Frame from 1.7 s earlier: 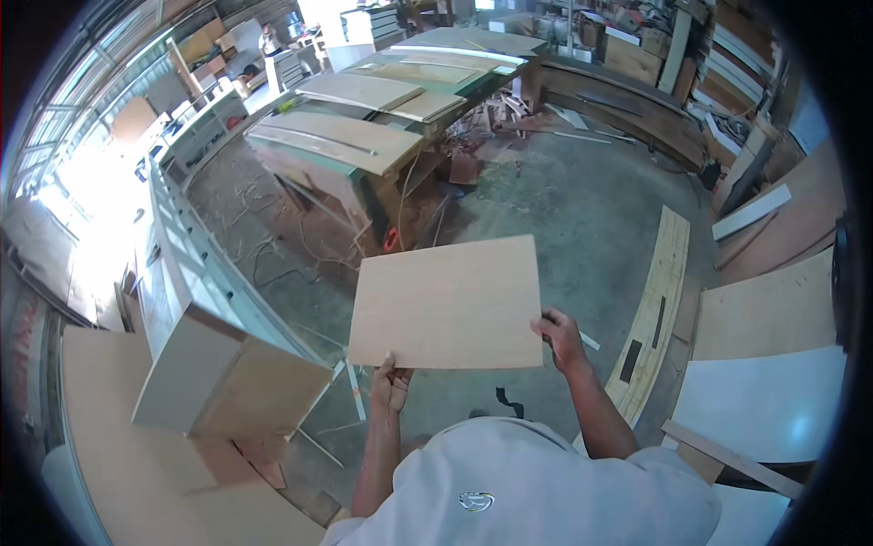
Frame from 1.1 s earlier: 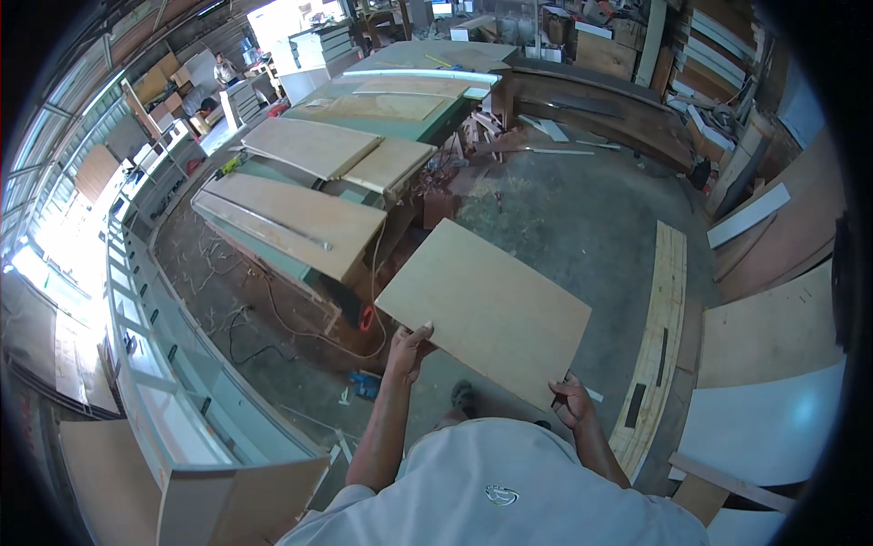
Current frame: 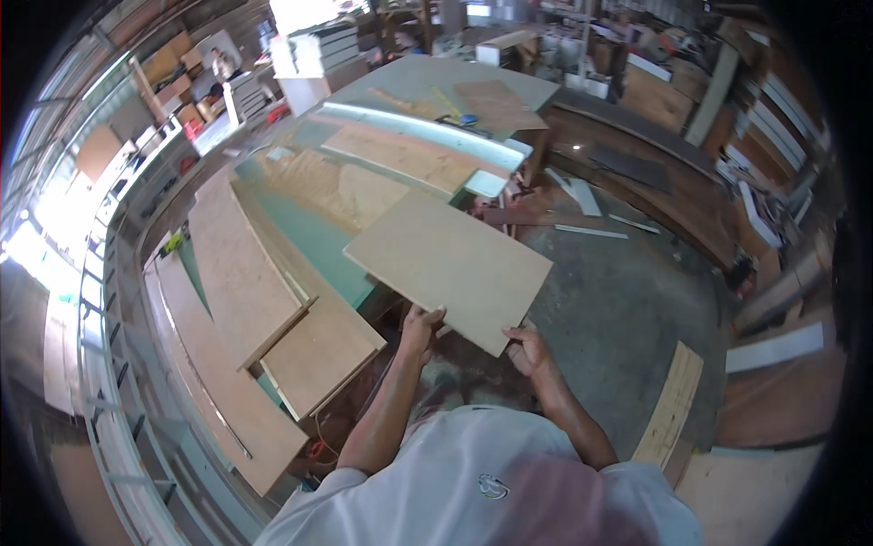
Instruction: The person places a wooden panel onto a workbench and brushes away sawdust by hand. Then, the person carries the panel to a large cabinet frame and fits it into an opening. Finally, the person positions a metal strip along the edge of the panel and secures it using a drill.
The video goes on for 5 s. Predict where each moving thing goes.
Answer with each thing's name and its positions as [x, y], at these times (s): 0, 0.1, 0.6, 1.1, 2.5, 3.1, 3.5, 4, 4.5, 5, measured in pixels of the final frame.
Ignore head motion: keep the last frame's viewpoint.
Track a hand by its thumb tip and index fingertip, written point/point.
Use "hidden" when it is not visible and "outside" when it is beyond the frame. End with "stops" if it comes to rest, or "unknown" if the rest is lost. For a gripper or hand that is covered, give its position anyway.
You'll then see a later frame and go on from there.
rectangular plywood panel: [450, 266] [447, 250] [414, 166] [403, 161] [398, 163] [395, 168] [406, 173] stops
left hand: [441, 306]/[439, 296] [436, 274]/[435, 267] [394, 154]/[396, 161] [373, 146]/[377, 158] [373, 153]/[374, 164] [371, 146]/[362, 154] [383, 148]/[374, 154] [374, 151]/[366, 157] [400, 165]/[393, 172] [409, 323]/[417, 316]
right hand: [506, 328]/[503, 308] [498, 293]/[495, 276] [433, 166]/[433, 164] [417, 157]/[418, 162] [423, 165]/[427, 173] [476, 165]/[478, 173] [491, 182]/[492, 186] [493, 184]/[494, 188] [524, 189]/[525, 192] [529, 223]/[532, 226]

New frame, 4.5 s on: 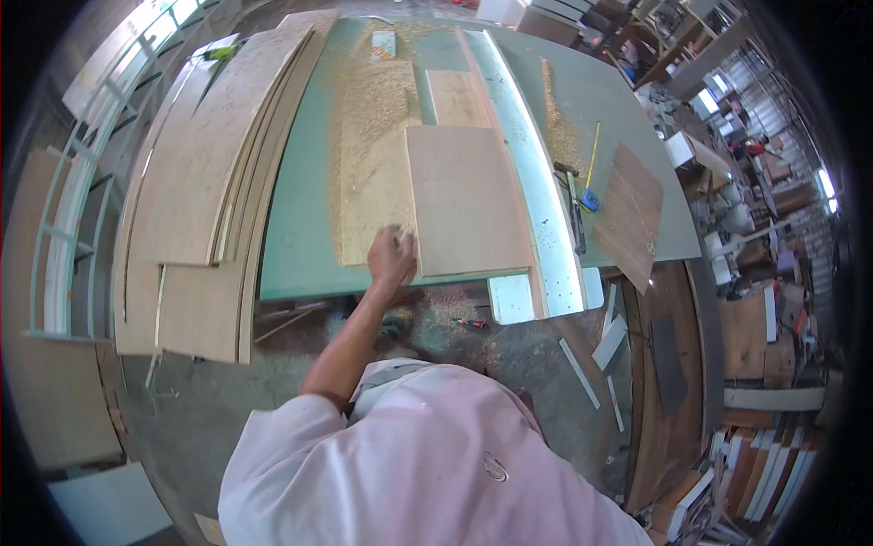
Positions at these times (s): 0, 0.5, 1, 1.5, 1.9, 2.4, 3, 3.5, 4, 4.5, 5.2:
rectangular plywood panel: [468, 198] [468, 198] [468, 198] [468, 198] [468, 198] [468, 198] [468, 198] [466, 207] [461, 199] [452, 177] [445, 167]
left hand: [411, 233]/[399, 229] [257, 401]/[271, 399] [175, 364]/[177, 353] [194, 335]/[206, 326] [197, 340]/[208, 332] [204, 340]/[214, 334] [235, 349]/[246, 348] [369, 319]/[364, 312] [418, 215]/[400, 192] [402, 185]/[385, 163] [395, 168]/[378, 151]
right hand: [523, 382]/[520, 386] [483, 412]/[482, 417] [383, 412]/[386, 418] [414, 496]/[418, 494] [400, 456]/[401, 460] [420, 441]/[423, 447] [456, 321]/[459, 320] [459, 263]/[466, 247] [435, 221]/[450, 204] [418, 180]/[429, 167] unknown

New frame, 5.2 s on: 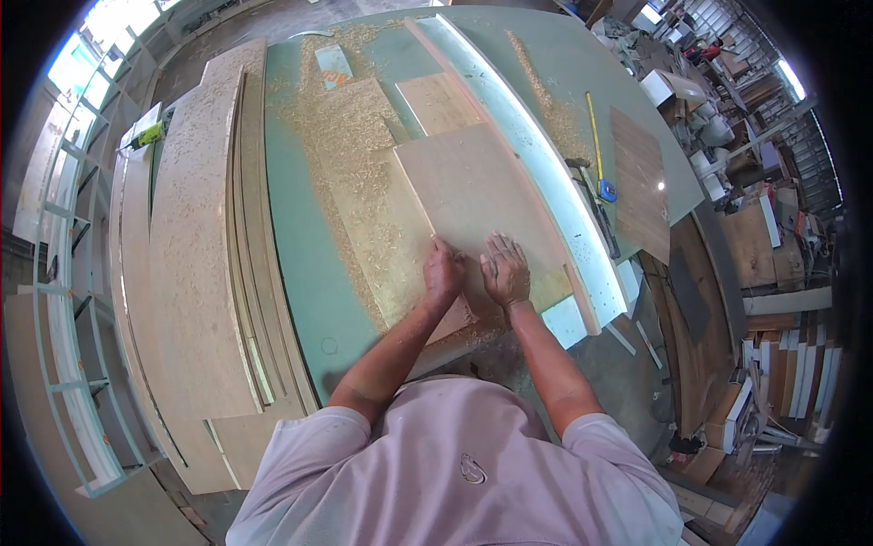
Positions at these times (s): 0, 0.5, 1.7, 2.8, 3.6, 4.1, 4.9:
rectangular plywood panel: [477, 202] [476, 192] [456, 158] [428, 118] [415, 87] [412, 81] [406, 70]
left hand: [461, 257]/[432, 236] [456, 242]/[425, 220] [398, 187]/[385, 176] [305, 224]/[302, 227] [305, 215]/[302, 220] [304, 212]/[301, 218] [310, 205]/[308, 213]

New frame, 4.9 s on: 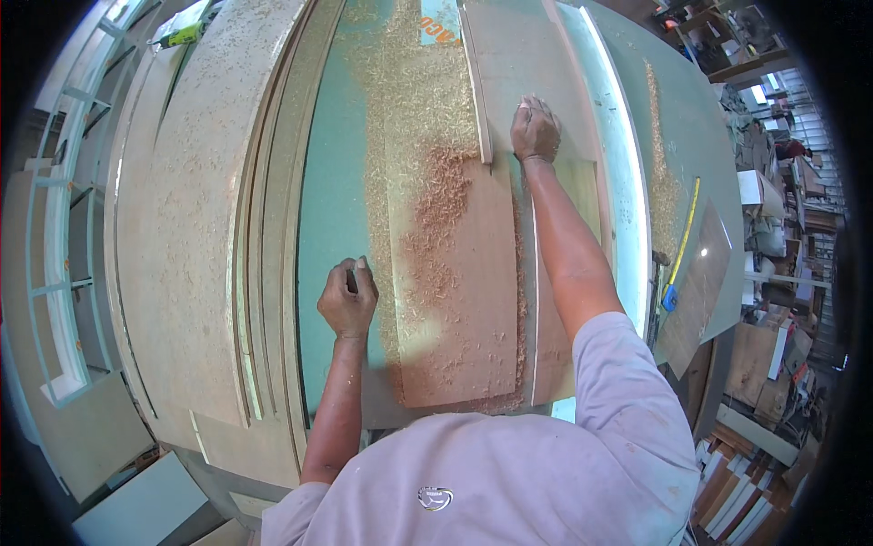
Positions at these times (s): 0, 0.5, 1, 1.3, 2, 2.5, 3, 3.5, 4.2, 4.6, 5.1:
rectangular plywood panel: [529, 71] [560, 67] [580, 68] [629, 60] outside outside outside outside outside outside outside
left hand: [361, 261]/[356, 266] [395, 277]/[378, 280] [398, 302]/[377, 310] [394, 319]/[369, 325] [329, 541]/[337, 538] [249, 518]/[254, 505] [263, 501]/[269, 487] [270, 498]/[277, 485] [263, 501]/[270, 489] [263, 501]/[271, 489] outside/[331, 545]
right hand: [525, 105]/[525, 96] [580, 144]/[573, 149] [590, 129]/[582, 136] [652, 76]/[643, 85] outside outside outside outside outside outside [472, 541]/[469, 540]

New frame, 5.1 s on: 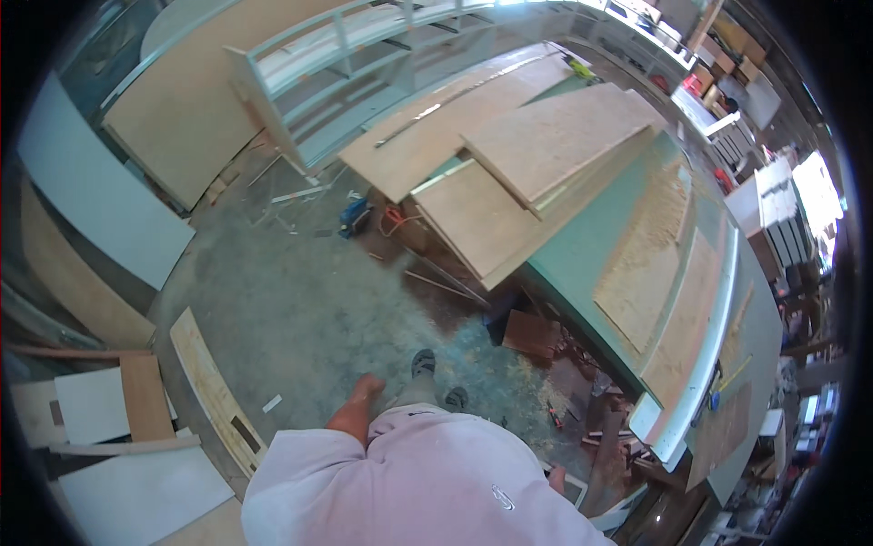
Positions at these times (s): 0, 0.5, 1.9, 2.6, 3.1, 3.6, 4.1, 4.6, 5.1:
rectangular plywood panel: [566, 485] [390, 325] [269, 62] [315, 38] [353, 16] [397, 3] outside outside outside
left hand: [377, 385]/[372, 383] [270, 387]/[273, 392] [262, 61]/[275, 74] [315, 24]/[323, 39] [341, 15]/[352, 17] [389, 4]/[397, 10] outside/[435, 7] outside outside
right hand: [551, 455]/[545, 457] [401, 330]/[401, 332] [266, 76]/[271, 71] [303, 48]/[308, 49] [362, 15]/[367, 14] outside outside outside [543, 3]/[546, 6]

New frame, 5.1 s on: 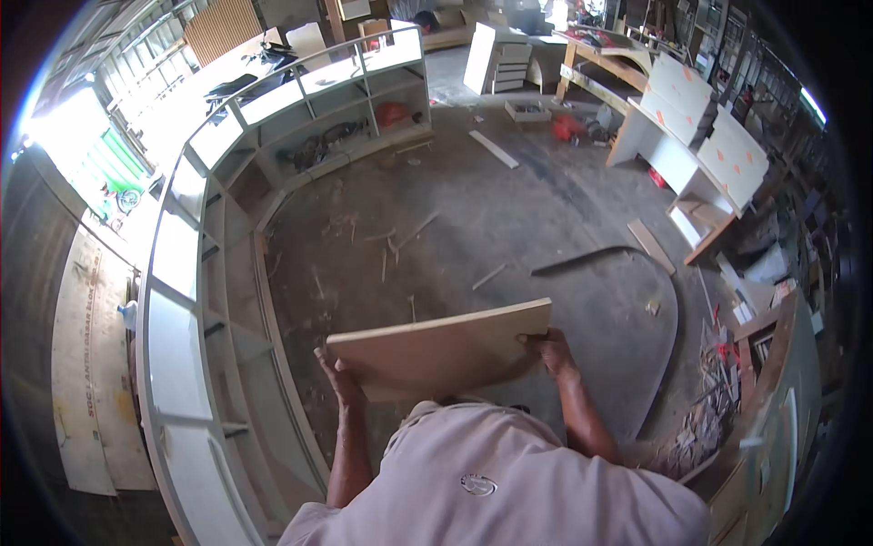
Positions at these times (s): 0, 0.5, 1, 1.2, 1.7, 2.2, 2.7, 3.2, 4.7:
rectangular plywood panel: [439, 355] [449, 216] [405, 114] [397, 97] [391, 71] [382, 61] [379, 66] [387, 65] [378, 59]
left hand: [324, 350]/[340, 339] [378, 199]/[381, 214] [348, 120]/[356, 129] [350, 101]/[357, 109] [353, 67]/[358, 73] [348, 59]/[354, 64] [348, 64]/[348, 68] [358, 64]/[353, 70] [363, 41]/[357, 36]
right hand: [523, 336]/[522, 328] [513, 198]/[514, 202] [460, 99]/[462, 104] [459, 108]/[456, 117] [421, 80]/[416, 88] [411, 66]/[404, 70] [407, 68]/[401, 73] [413, 67]/[405, 71] [406, 70]/[402, 73]

